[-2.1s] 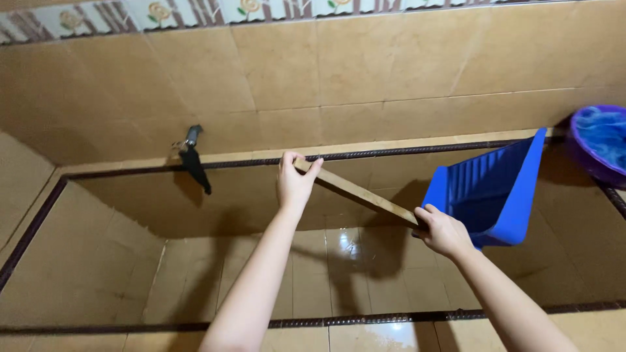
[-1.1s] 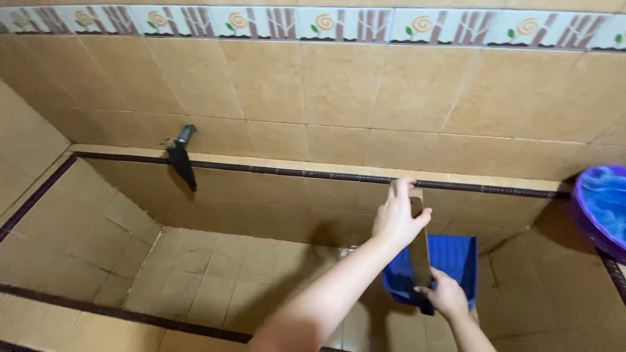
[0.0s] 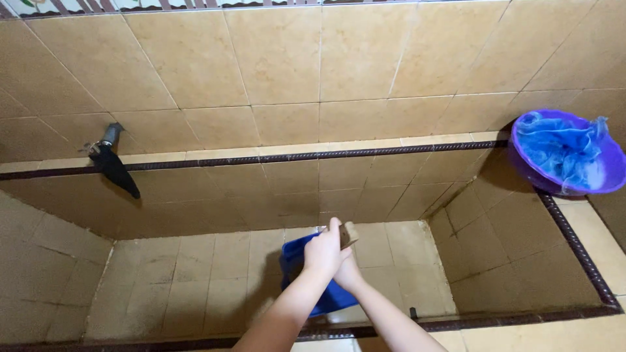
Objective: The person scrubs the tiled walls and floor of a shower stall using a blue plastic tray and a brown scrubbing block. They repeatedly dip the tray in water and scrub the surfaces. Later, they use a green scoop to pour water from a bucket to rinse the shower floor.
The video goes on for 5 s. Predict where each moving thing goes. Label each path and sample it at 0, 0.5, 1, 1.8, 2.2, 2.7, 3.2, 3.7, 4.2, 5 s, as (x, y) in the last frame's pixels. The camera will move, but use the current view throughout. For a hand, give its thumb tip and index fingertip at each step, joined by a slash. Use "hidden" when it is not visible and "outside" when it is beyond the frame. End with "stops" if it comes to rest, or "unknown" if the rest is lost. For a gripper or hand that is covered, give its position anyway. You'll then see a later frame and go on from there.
blue dustpan with wooden handle: (305, 274) (260, 273) (250, 259) (287, 257) (306, 255) (314, 255) (362, 260) (361, 260) (320, 251) (371, 252)
left hand: (351, 250)/(337, 222) (235, 261)/(227, 248) (249, 271)/(241, 262) (282, 270)/(274, 261) (295, 273)/(291, 261) (311, 270)/(305, 258) (374, 278)/(364, 269) (345, 265)/(344, 257) (302, 269)/(296, 258) (358, 267)/(352, 258)
right hand: (322, 252)/(325, 238) (218, 275)/(223, 265) (233, 285)/(240, 282) (263, 281)/(265, 280) (279, 279)/(282, 274) (294, 279)/(295, 272) (354, 289)/(354, 281) (333, 280)/(338, 270) (289, 267)/(291, 262) (345, 274)/(349, 265)

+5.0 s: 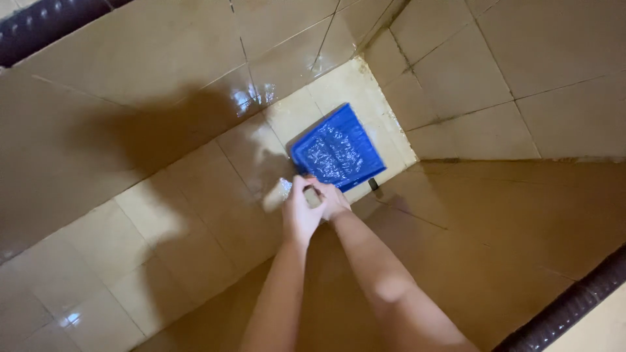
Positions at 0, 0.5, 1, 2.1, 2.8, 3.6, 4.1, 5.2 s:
blue dustpan with wooden handle: (335, 152) (375, 171) (599, 321) hidden outside hidden hidden outside
left hand: (327, 194)/(310, 182) (296, 241)/(277, 225) unknown
right hand: (304, 199)/(304, 179) (302, 229)/(305, 189) (285, 298)/(296, 254) outside outside outside unknown

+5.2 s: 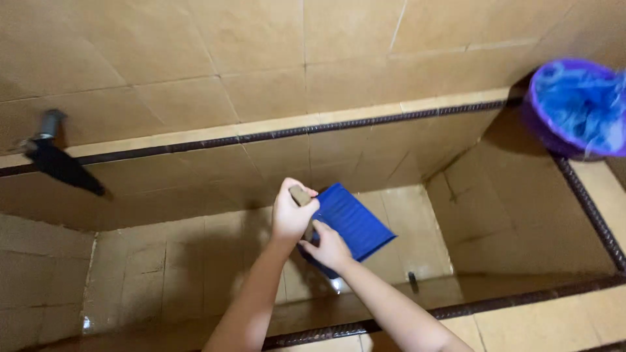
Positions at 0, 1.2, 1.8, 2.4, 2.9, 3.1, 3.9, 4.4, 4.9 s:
blue dustpan with wooden handle: (347, 225) (326, 240) (389, 232) (413, 223) (432, 209) (462, 223) outside outside outside
left hand: (313, 200)/(304, 191) (316, 260)/(309, 251) (393, 252)/(387, 242) (380, 236)/(373, 229) (394, 221)/(385, 206) (418, 238)/(404, 223) outside outside outside
right hand: (303, 244)/(311, 232) (303, 263)/(302, 260) (378, 256)/(379, 254) (378, 258)/(382, 238) (369, 230)/(375, 211) (384, 243)/(390, 224) outside outside outside

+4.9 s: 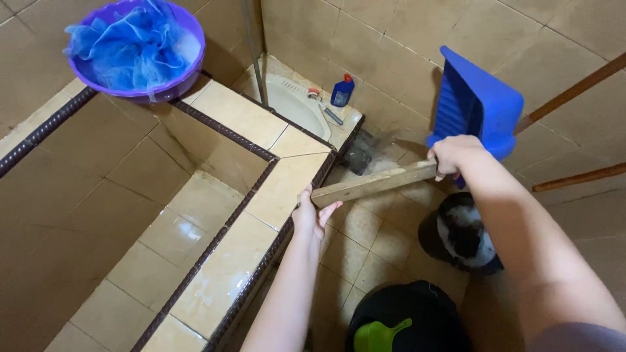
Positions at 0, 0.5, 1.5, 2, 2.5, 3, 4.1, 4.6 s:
blue dustpan with wooden handle: (471, 110) (437, 128) outside outside outside (126, 292) (88, 276) outside
left hand: (308, 185)/(316, 191) (231, 168)/(241, 176) outside outside outside (124, 320)/(113, 318) outside outside
right hand: (438, 183)/(431, 170) (376, 200)/(374, 178) outside outside outside (131, 331)/(131, 314) (93, 334)/(100, 291) outside

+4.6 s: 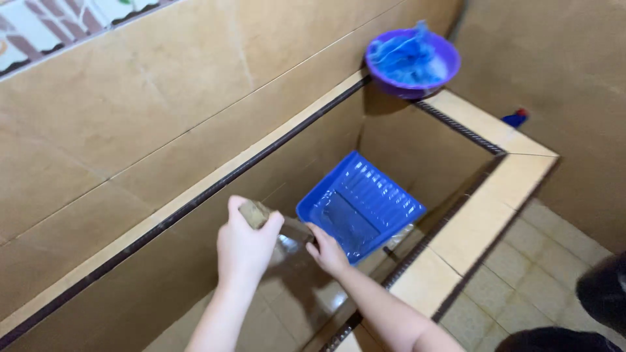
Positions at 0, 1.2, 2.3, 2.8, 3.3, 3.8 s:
blue dustpan with wooden handle: (357, 208) outside outside (493, 137) (236, 275) (235, 317)
left hand: (277, 214)/(254, 212) outside/(616, 168) (576, 96)/(550, 106) (462, 45)/(413, 48) (210, 264)/(189, 263) (222, 332)/(207, 325)
right hand: (308, 244)/(308, 223) outside outside (405, 183)/(408, 164) (233, 314)/(237, 285) (331, 302)/(334, 292)

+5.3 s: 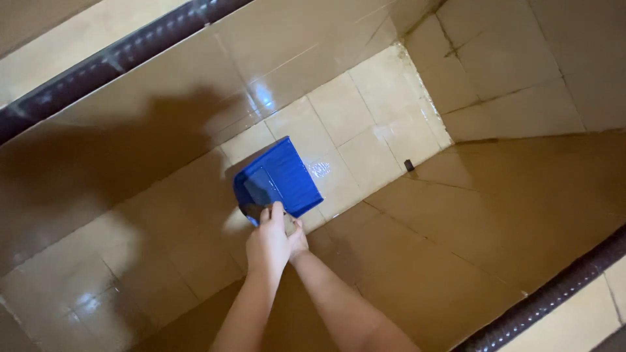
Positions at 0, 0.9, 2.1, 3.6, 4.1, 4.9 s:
blue dustpan with wooden handle: (277, 183) (400, 124) outside outside outside (316, 253)
left hand: (299, 223)/(279, 214) (435, 158)/(422, 139) unknown
right hand: (270, 233)/(278, 213) (398, 162)/(399, 150) (517, 234)/(554, 187) outside outside (348, 282)/(337, 234)

